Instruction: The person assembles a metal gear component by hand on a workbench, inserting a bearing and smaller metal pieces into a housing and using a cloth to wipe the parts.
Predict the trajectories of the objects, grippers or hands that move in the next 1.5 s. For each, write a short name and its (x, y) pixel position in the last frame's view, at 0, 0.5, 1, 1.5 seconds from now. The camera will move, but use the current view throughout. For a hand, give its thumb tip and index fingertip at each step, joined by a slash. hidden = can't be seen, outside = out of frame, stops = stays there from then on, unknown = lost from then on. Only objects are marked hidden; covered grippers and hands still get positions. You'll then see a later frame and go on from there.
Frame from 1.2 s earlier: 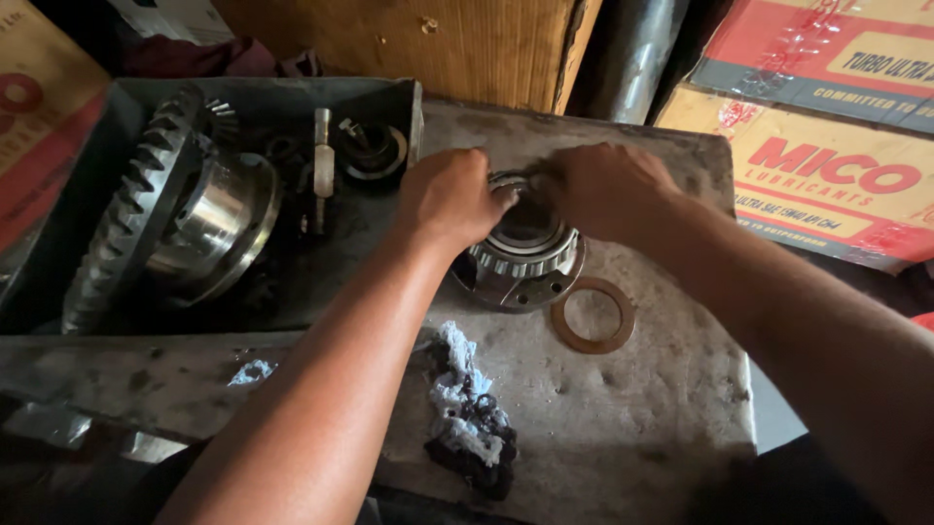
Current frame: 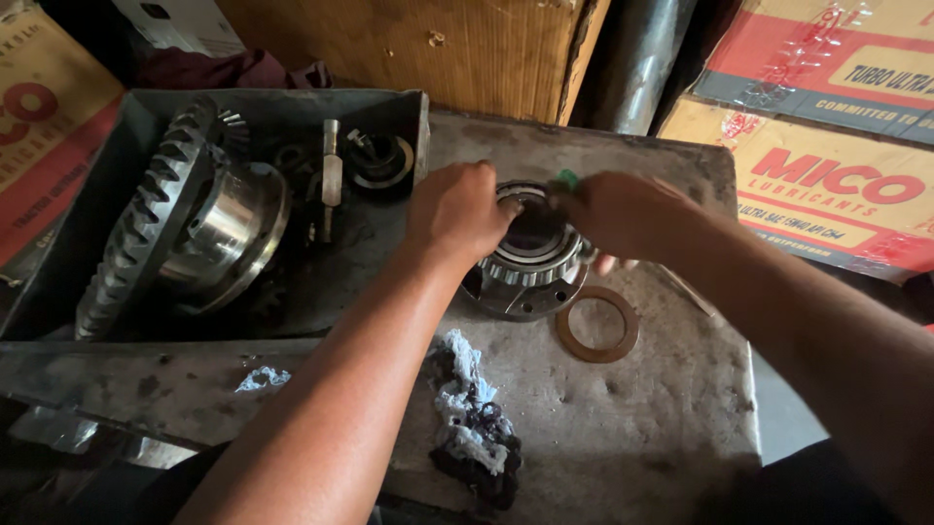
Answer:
small dark grey cloth scrap: (558, 195) (513, 174) stops
right hand: (554, 197)/(572, 224) (526, 184)/(529, 174) (529, 189)/(531, 178) (518, 188)/(523, 177)

